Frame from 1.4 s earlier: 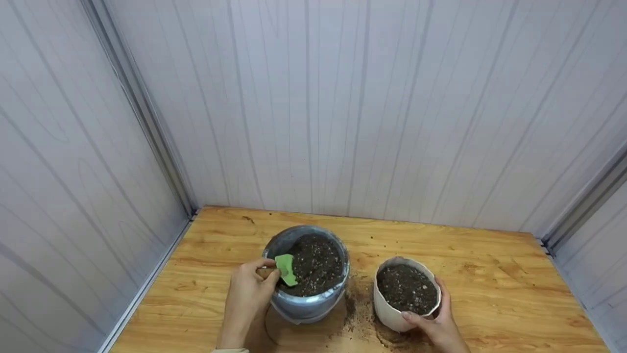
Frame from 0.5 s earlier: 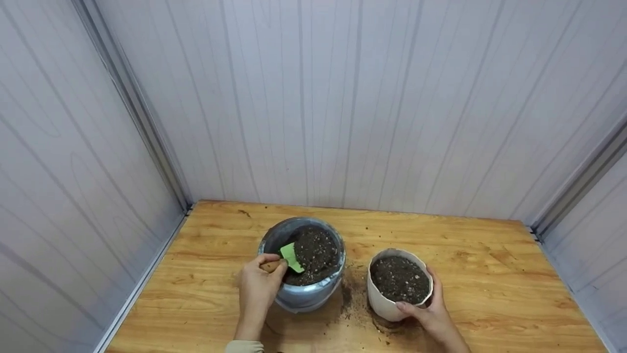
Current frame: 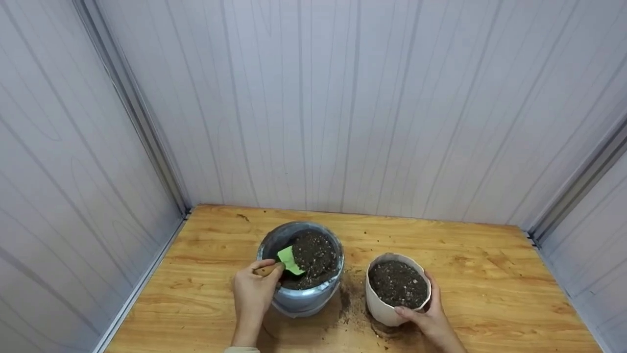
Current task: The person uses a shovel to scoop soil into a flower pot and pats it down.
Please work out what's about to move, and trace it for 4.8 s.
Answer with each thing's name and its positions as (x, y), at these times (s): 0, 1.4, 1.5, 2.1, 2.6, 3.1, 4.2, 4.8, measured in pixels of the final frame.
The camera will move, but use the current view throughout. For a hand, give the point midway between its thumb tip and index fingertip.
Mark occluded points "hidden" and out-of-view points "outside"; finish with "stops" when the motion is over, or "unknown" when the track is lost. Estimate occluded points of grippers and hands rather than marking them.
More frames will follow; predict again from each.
small green shovel with wooden handle: (285, 262) (300, 252) (302, 251) (332, 255) (357, 265) (370, 277) (389, 287) (372, 275)
left hand: (276, 261) (287, 254) (289, 252) (316, 254) (342, 263) (358, 279) (381, 291) (364, 282)

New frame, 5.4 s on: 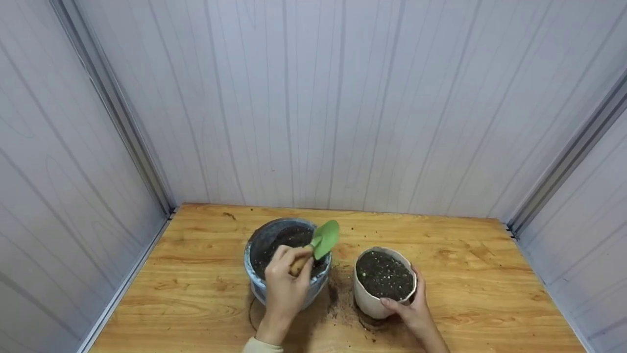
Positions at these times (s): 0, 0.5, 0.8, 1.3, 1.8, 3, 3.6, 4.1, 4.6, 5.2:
small green shovel with wooden handle: (315, 247) (274, 241) (265, 243) (267, 241) (273, 254) (282, 260) (283, 259) (282, 259) (276, 258) (300, 251)
left hand: (309, 254) (266, 244) (255, 245) (255, 241) (260, 254) (272, 257) (276, 262) (273, 257) (266, 256) (287, 252)

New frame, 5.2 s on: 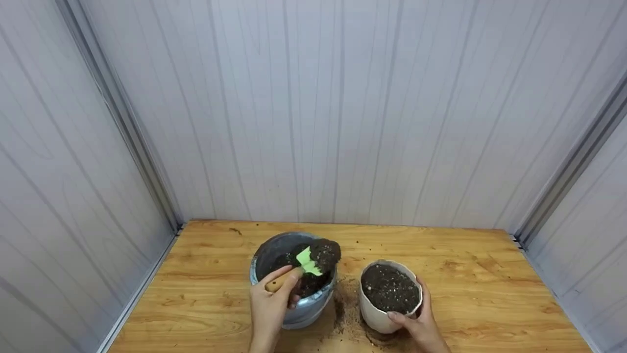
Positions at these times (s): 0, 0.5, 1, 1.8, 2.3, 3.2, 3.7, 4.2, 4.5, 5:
small green shovel with wooden handle: (305, 265) (346, 273) (365, 288) (376, 292) (373, 284) (345, 273) (307, 260) (280, 255) (272, 261) (280, 267)
left hand: (292, 266) (333, 275) (357, 291) (371, 296) (368, 291) (339, 278) (298, 262) (271, 259) (265, 262) (273, 266)

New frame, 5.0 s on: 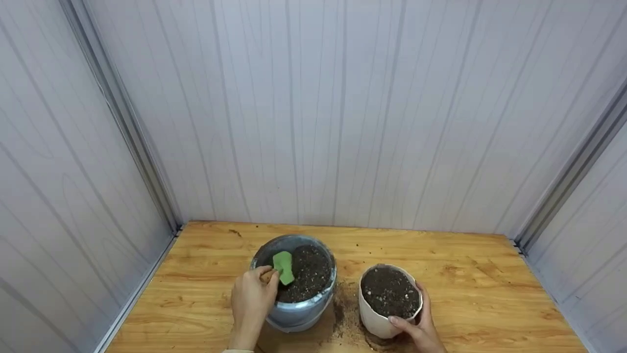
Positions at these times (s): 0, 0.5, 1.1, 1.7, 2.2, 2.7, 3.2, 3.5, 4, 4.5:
small green shovel with wooden handle: (279, 270) (287, 277) (288, 275) (289, 272) (282, 271) (298, 267) (343, 278) (353, 287) (359, 291) (366, 297)
left hand: (272, 269) (274, 270) (274, 271) (274, 268) (264, 268) (278, 266) (324, 274) (338, 284) (348, 291) (357, 297)

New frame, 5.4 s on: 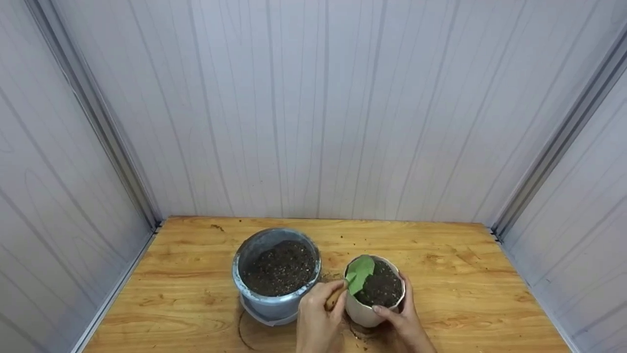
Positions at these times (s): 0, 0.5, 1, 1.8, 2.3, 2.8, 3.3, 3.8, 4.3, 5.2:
small green shovel with wooden handle: (353, 279) (365, 288) (354, 269) (365, 284) (374, 291) (369, 291) (354, 279) (295, 251) (249, 258) (260, 272)
left hand: (342, 284) (356, 294) (348, 281) (360, 291) (366, 296) (361, 296) (344, 284) (284, 258) (241, 256) (249, 260)

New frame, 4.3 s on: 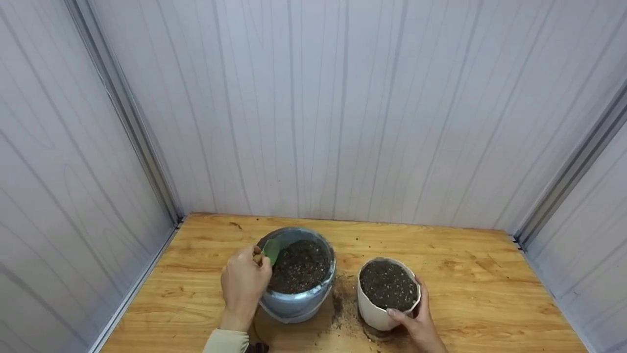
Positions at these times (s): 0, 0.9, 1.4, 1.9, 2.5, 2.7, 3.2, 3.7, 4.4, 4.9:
small green shovel with wooden handle: (265, 255) (276, 269) (285, 267) (289, 270) (284, 267) (284, 266) (285, 264) (331, 266) (362, 285) (362, 286)
left hand: (258, 253) (266, 258) (270, 260) (282, 267) (274, 267) (272, 268) (273, 264) (318, 265) (354, 288) (355, 292)

